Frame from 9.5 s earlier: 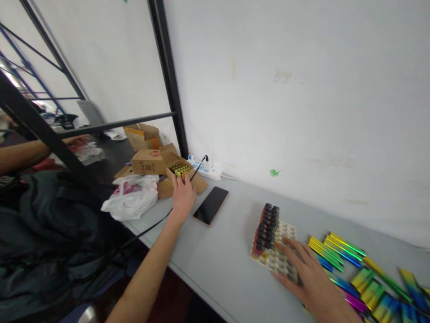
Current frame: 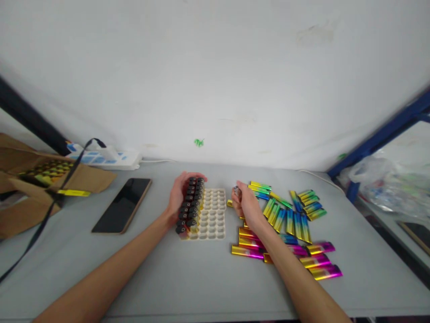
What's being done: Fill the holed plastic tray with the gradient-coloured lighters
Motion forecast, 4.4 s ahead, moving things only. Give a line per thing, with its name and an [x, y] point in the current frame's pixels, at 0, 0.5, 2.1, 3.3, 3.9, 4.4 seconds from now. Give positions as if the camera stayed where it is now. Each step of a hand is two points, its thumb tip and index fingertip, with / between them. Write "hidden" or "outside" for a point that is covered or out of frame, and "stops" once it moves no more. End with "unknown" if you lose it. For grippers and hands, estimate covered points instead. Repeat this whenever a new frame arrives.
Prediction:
gold gradient lighter: [237, 195] [218, 204] hidden hidden hidden hidden
green-gold gradient lighter: [259, 190] [259, 190] hidden [256, 189] [252, 175] [247, 190]
left hand: [189, 170]/[204, 178] [190, 171]/[199, 181] [195, 174]/[200, 181] [196, 173]/[202, 182] [198, 176]/[202, 185] [199, 176]/[204, 183]
right hand: [236, 180]/[238, 201] [215, 201]/[214, 205] [257, 175]/[258, 183] [259, 190]/[259, 188] [252, 164]/[243, 168] [236, 185]/[246, 199]

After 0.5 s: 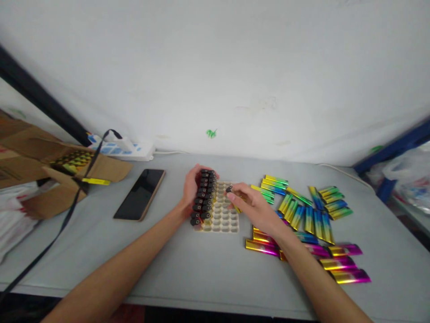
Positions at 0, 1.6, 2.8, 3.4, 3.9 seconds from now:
green-gold gradient lighter: [273, 185] hidden [272, 182] [271, 168] [264, 183]
left hand: [202, 162]/[211, 173] [207, 165]/[213, 172] [208, 164]/[215, 174] [211, 168]/[215, 176] [212, 167]/[216, 175]
right hand: [229, 193]/[227, 197] [274, 168]/[274, 176] [275, 184]/[275, 182] [272, 155]/[260, 159] [252, 178]/[261, 193]

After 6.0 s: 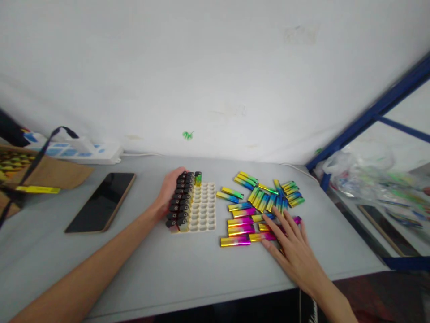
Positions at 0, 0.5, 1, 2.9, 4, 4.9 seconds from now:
green-gold gradient lighter: [245, 182] [245, 182] [234, 177] [224, 183] [199, 180] [197, 182]
right hand: [265, 241]/[263, 217] [250, 197]/[245, 186] [234, 183]/[235, 181] [220, 186]/[219, 189] [198, 184]/[202, 181] [247, 180]/[249, 180]

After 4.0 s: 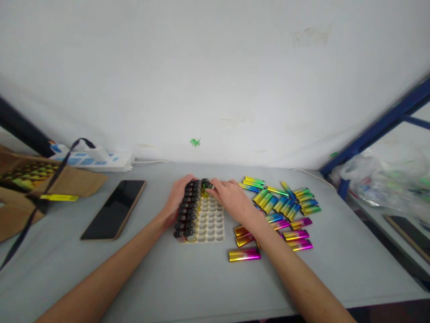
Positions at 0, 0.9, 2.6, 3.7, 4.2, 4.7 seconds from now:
green-gold gradient lighter: [253, 184] [253, 183] [252, 184] [212, 194] [206, 196] [205, 195]
right hand: [206, 192]/[210, 188] [256, 187]/[258, 186] [238, 178]/[244, 193] [213, 192]/[219, 204] [207, 199]/[213, 198] [258, 181]/[258, 177]

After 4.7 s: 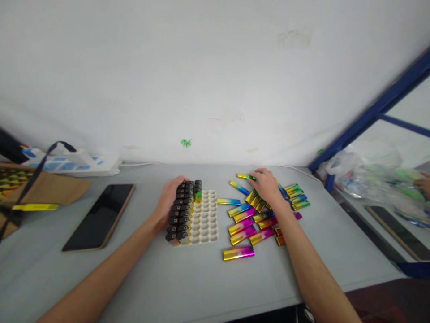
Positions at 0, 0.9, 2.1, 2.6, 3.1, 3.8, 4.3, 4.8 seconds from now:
green-gold gradient lighter: [247, 177] [232, 187] [206, 200] [198, 202] stops
green-gold gradient lighter: [268, 188] [268, 188] [268, 188] [268, 188] [268, 188] [265, 187] [242, 184] [237, 188]
right hand: [251, 180]/[250, 176] [230, 182]/[225, 187] [205, 198]/[214, 208] [197, 206]/[202, 204] [236, 191]/[236, 190] [264, 186]/[265, 185] [241, 185]/[242, 179] [226, 193]/[228, 195]

